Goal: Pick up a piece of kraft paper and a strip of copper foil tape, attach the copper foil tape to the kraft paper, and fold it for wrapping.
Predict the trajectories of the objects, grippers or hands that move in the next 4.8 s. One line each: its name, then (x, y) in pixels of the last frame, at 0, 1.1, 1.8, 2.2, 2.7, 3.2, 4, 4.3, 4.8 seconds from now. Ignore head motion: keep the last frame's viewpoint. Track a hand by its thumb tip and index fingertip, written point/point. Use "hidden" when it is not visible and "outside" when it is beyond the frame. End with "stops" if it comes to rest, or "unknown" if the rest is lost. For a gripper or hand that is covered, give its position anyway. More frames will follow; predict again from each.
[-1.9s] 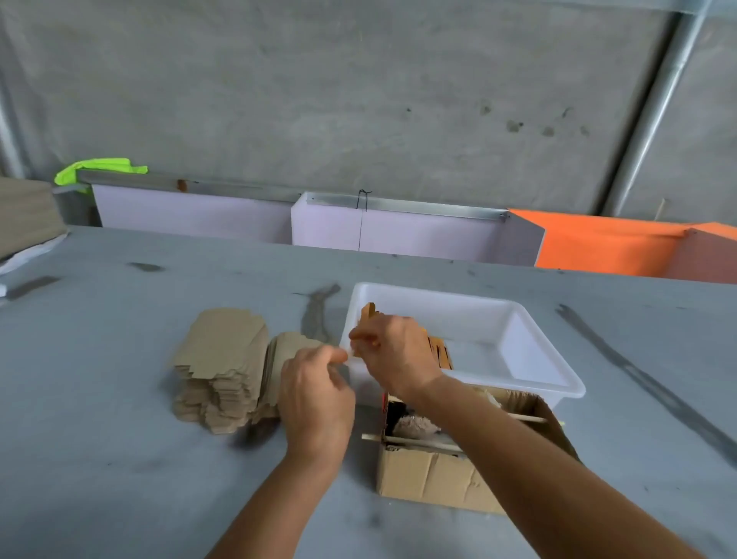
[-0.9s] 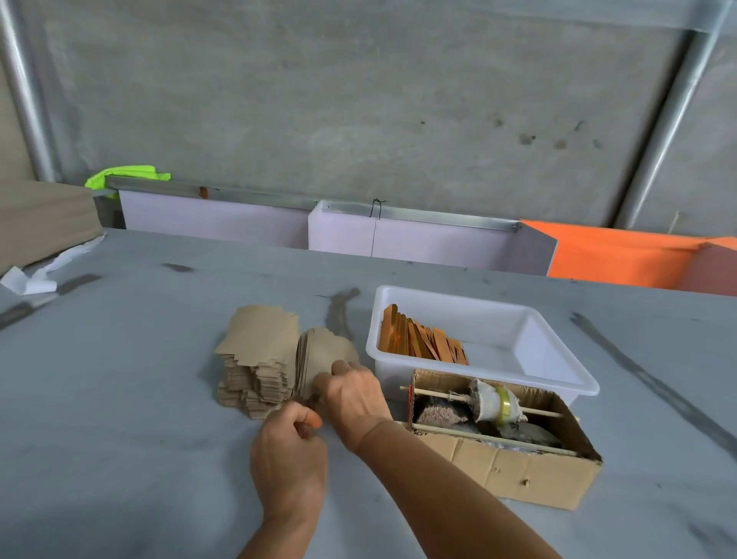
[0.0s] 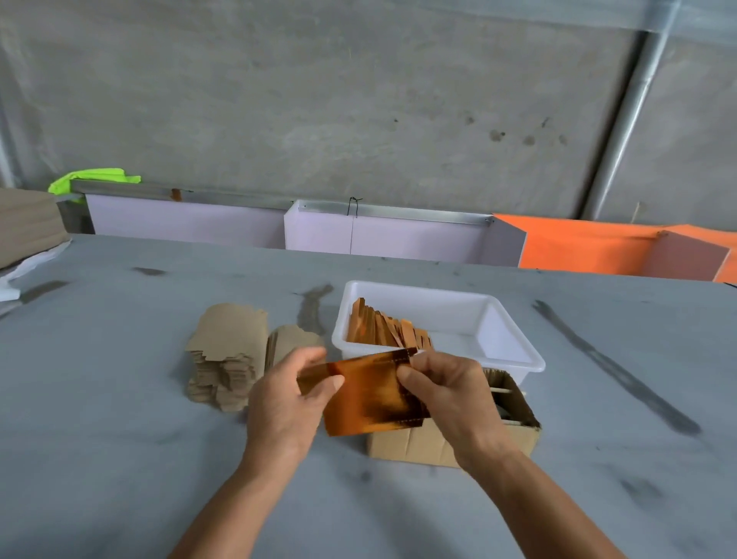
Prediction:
kraft paper sheet with copper foil face: (368, 393) (464, 532) (460, 536) (466, 541) (466, 540) (454, 537) (448, 551) (452, 554) (457, 552)
left hand: (340, 378)/(333, 352) outside (422, 544)/(403, 551) outside (403, 546)/(422, 552) (430, 511)/(421, 493) (423, 499)/(428, 499) (401, 532)/(411, 547) (433, 504)/(426, 503)
right hand: (398, 367)/(403, 391) outside outside outside/(489, 556) outside (495, 497)/(482, 475) (483, 519)/(476, 527) (487, 541)/(480, 554) (482, 531)/(459, 525)

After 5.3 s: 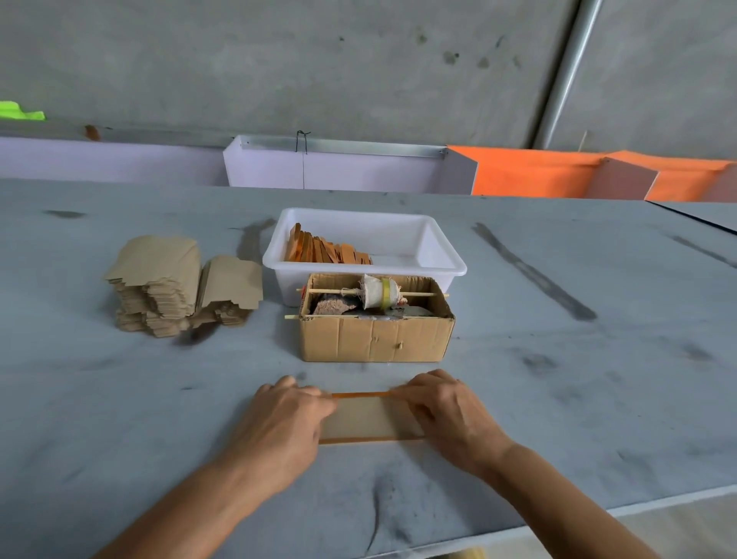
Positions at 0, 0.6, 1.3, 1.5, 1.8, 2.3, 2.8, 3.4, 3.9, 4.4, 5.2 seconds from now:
kraft paper sheet with copper foil face: (368, 417) (382, 394) (371, 328) (377, 325) (375, 324) (381, 328) (384, 321) (378, 324) (374, 319) stops
left hand: (328, 410)/(351, 388) (349, 390)/(349, 394) (339, 335)/(334, 328) (343, 328)/(339, 319) (339, 323)/(335, 326) (348, 328)/(348, 332) (354, 329)/(356, 330) (354, 323)/(354, 329) (350, 328)/(353, 334) (356, 337)/(352, 333) (352, 325)/(331, 309)
right hand: (408, 392)/(382, 382) (405, 394)/(402, 396) (432, 322)/(438, 306) (422, 319)/(422, 301) (418, 320)/(413, 328) (426, 322)/(424, 324) (421, 323)/(414, 331) (412, 334)/(406, 343) (406, 328)/(410, 332) (404, 334)/(419, 329) (400, 335)/(412, 338)

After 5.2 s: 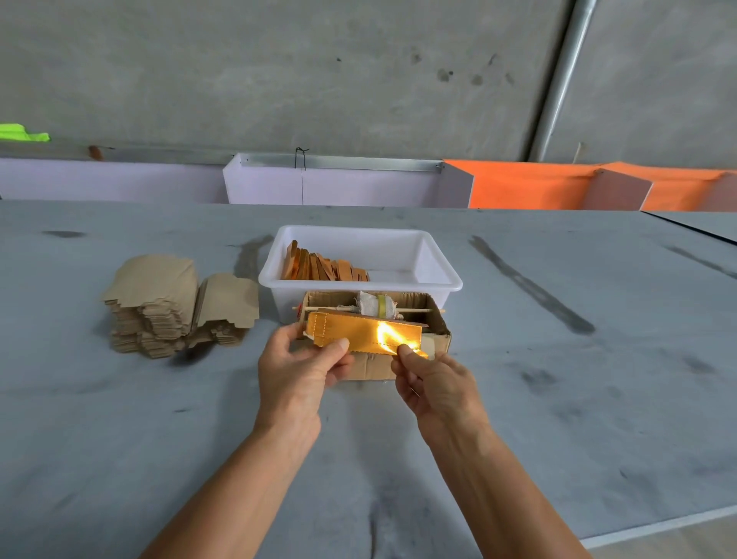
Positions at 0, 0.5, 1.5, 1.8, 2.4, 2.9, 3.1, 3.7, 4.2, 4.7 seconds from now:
kraft paper sheet with copper foil face: (364, 335) (364, 347) (362, 338) (364, 338) (376, 335) (385, 357) (385, 360) (382, 361) (386, 365) (371, 359)
left hand: (345, 341)/(323, 325) (367, 361)/(352, 350) (351, 350)/(347, 347) (343, 344)/(351, 344) (348, 345)/(349, 333) (353, 361)/(368, 358) (365, 370)/(360, 361) (361, 385)/(360, 355) (368, 391)/(355, 361) (365, 372)/(354, 366)
right hand: (393, 350)/(406, 353) (363, 361)/(382, 364) (388, 350)/(393, 357) (405, 351)/(399, 351) (410, 346)/(404, 345) (404, 355)/(393, 355) (393, 365)/(385, 365) (373, 380)/(375, 382) (378, 378)/(394, 390) (386, 372)/(389, 376)

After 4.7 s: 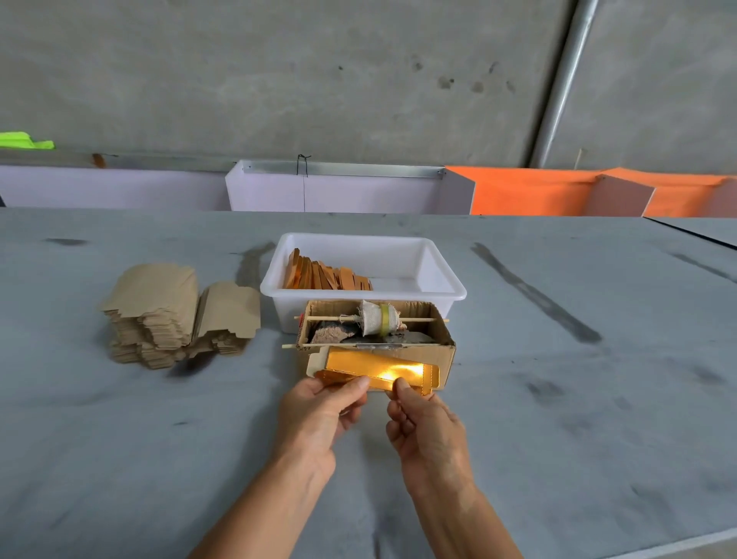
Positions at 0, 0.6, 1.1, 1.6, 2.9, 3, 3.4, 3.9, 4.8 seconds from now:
kraft paper sheet with copper foil face: (375, 370) (351, 348) (339, 347) (341, 352) (345, 360) (345, 363) (345, 361) (349, 361) (353, 361)
left hand: (369, 383)/(358, 377) (347, 354)/(344, 353) (336, 352)/(334, 349) (336, 359)/(337, 356) (341, 365)/(341, 364) (342, 366)/(340, 364) (341, 364)/(341, 362) (345, 363)/(344, 365) (347, 364)/(346, 365)
right hand: (391, 384)/(393, 388) (386, 363)/(373, 369) (419, 320)/(408, 327) (396, 331)/(406, 336) (386, 330)/(400, 322) (387, 331)/(402, 323) (388, 330)/(403, 321) (378, 328)/(399, 317) (386, 328)/(397, 310)

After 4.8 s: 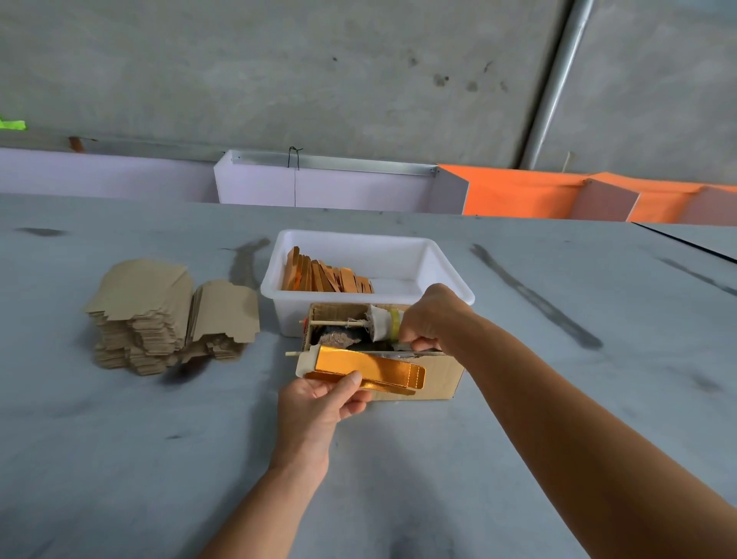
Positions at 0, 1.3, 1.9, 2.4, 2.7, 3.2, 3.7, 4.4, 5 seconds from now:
kraft paper sheet with copper foil face: (363, 370) (354, 387) (340, 389) (330, 390) (343, 389) (348, 394) (348, 398) (353, 401) (358, 393)
left hand: (357, 374)/(355, 374) (351, 392)/(344, 397) (338, 394)/(332, 399) (331, 394)/(327, 396) (348, 393)/(348, 392) (355, 400)/(355, 401) (357, 403)/(358, 405) (369, 403)/(359, 397) (361, 392)/(348, 386)
right hand: (395, 334)/(408, 316) (397, 368)/(408, 363) (401, 369)/(407, 366) (412, 366)/(419, 364) (376, 400)/(392, 391) (365, 418)/(381, 404) (365, 424)/(378, 411) (369, 426)/(379, 418) (361, 424)/(380, 418)

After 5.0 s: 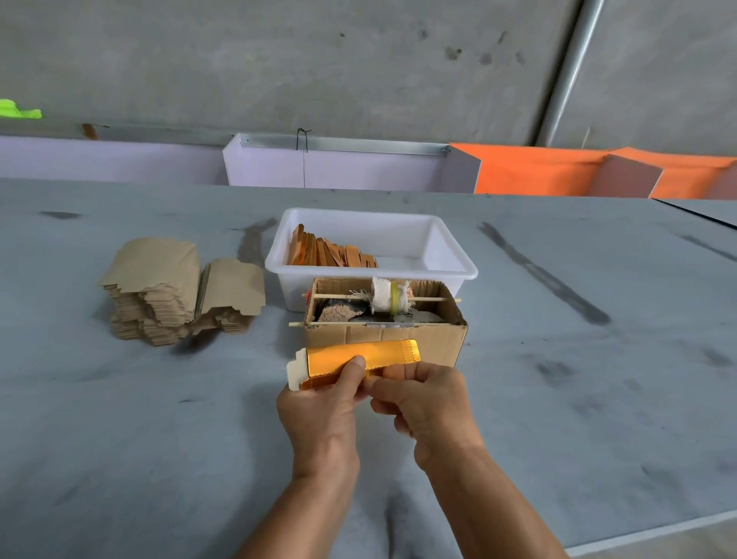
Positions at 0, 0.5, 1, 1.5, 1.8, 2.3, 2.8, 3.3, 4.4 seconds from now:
kraft paper sheet with copper foil face: (357, 358) (363, 360) (366, 360) (381, 370) (383, 374) (390, 362) (397, 353) (383, 315) (374, 257)
left hand: (360, 358)/(347, 352) (364, 353)/(348, 349) (367, 350)/(352, 365) (381, 364)/(365, 371) (385, 369)/(365, 371) (389, 360)/(371, 355) (385, 363)/(375, 356) (359, 327)/(342, 315) (343, 246)/(343, 247)
right hand: (360, 387)/(377, 382) (364, 382)/(385, 380) (369, 386)/(386, 379) (381, 384)/(394, 372) (389, 397)/(389, 383) (376, 363)/(385, 361) (389, 359)/(402, 362) (369, 322)/(376, 323) (389, 253)/(390, 252)

